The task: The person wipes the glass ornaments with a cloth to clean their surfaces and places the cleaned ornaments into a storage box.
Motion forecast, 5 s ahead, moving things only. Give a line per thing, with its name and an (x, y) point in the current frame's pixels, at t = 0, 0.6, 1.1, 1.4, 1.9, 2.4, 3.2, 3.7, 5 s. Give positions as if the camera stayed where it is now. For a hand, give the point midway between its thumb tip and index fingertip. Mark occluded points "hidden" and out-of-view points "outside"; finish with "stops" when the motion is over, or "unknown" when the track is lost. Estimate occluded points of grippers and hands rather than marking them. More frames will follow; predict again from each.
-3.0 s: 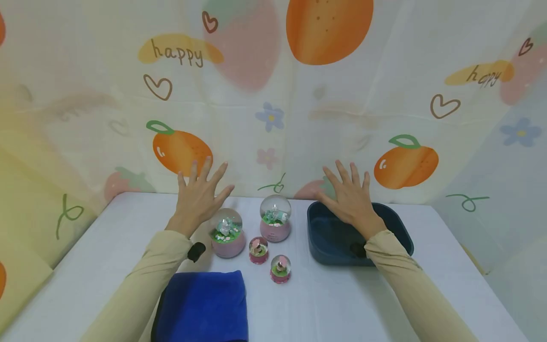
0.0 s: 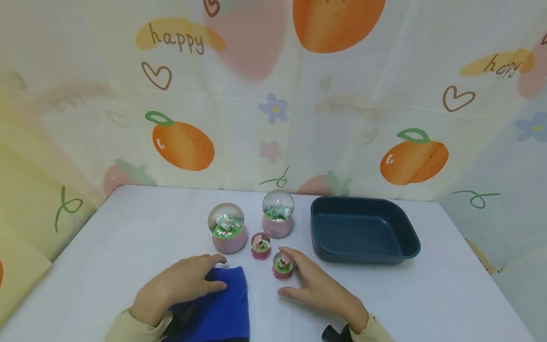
blue cleaning cloth: (212, 306) (214, 306) (220, 292) (222, 276) (242, 267) (258, 260) (270, 277) (266, 284) (266, 285)
small snow globe with bright pink base: (283, 266) (285, 274) (287, 258) (290, 255) (276, 268) (288, 258) (290, 264) stops
left hand: (223, 275) (217, 289) (220, 263) (221, 250) (234, 243) (254, 254) (265, 256) (261, 267) (258, 266)
right hand: (273, 268) (278, 275) (279, 258) (280, 254) (274, 270) (287, 259) (286, 262) stops

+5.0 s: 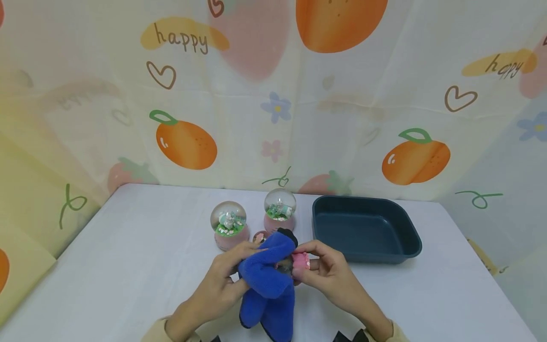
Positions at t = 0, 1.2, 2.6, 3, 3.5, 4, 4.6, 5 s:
small snow globe with bright pink base: (294, 263) (290, 271) (287, 274) (289, 272) (292, 266) stops
right hand: (289, 262) (283, 271) (285, 277) (288, 272) (289, 265) (290, 263) (286, 267) (289, 262)

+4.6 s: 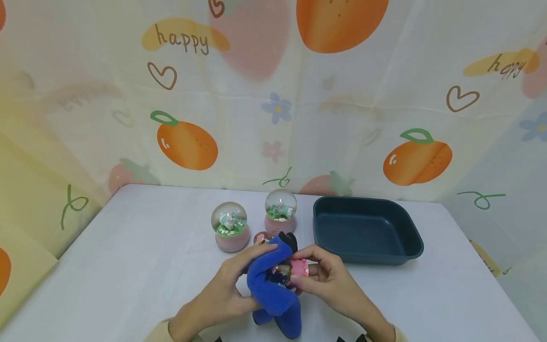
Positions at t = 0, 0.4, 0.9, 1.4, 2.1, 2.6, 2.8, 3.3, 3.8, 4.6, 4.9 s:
small snow globe with bright pink base: (291, 271) (296, 270) (293, 271) (290, 277) (290, 278) (292, 266) (294, 258) (293, 258) (291, 252) (303, 257) (302, 257)
left hand: (271, 268) (266, 266) (272, 271) (274, 279) (270, 274) (264, 264) (262, 257) (267, 262) (258, 263) (273, 275) (266, 265)
right hand: (287, 268) (289, 263) (289, 269) (287, 276) (288, 281) (289, 267) (293, 259) stops

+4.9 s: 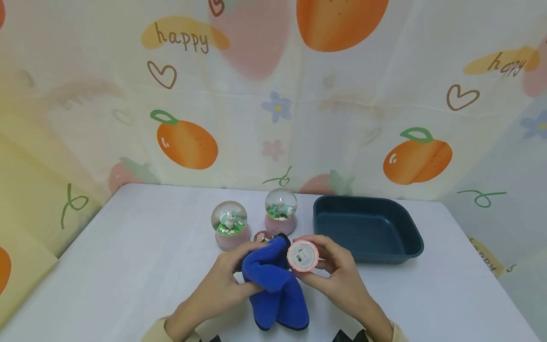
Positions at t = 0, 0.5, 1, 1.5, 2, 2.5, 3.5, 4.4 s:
blue cleaning cloth: (274, 283) (268, 273) (272, 285) (269, 292) (268, 290) (267, 293) (266, 290) (270, 286)
small snow globe with bright pink base: (303, 256) (301, 256) (293, 267) (292, 271) (294, 270) (292, 276) (296, 273) (296, 267)
left hand: (266, 263) (258, 253) (267, 264) (266, 266) (263, 267) (262, 271) (264, 270) (264, 263)
right hand: (292, 255) (292, 255) (283, 268) (285, 272) (289, 269) (287, 276) (290, 270) (290, 268)

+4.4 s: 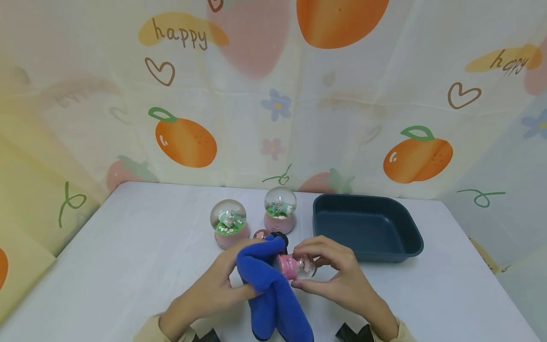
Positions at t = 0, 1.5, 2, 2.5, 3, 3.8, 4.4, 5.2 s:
left hand: (263, 262) (270, 271) (269, 263) (266, 270) (263, 262) stops
right hand: (290, 267) (283, 273) (285, 272) (282, 268) (286, 267) (284, 265) (288, 270) (286, 278)

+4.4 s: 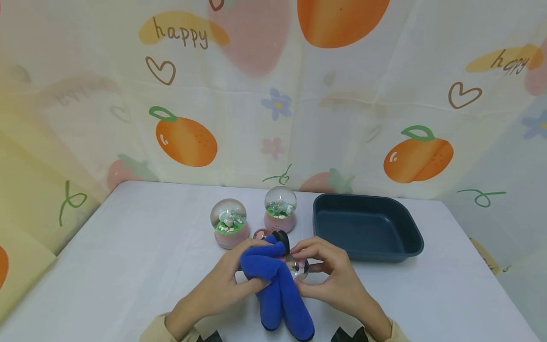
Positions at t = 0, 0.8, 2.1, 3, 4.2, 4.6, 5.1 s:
blue cleaning cloth: (274, 283) (274, 285) (271, 287) (269, 277) (273, 298) stops
small snow globe with bright pink base: (294, 267) (293, 268) (291, 274) (294, 266) (334, 225) (335, 231) (333, 235)
left hand: (266, 260) (265, 263) (267, 266) (256, 261) (269, 284) (276, 295) (276, 293)
right hand: (288, 270) (286, 277) (284, 276) (292, 269) (330, 224) (331, 228) (326, 232)

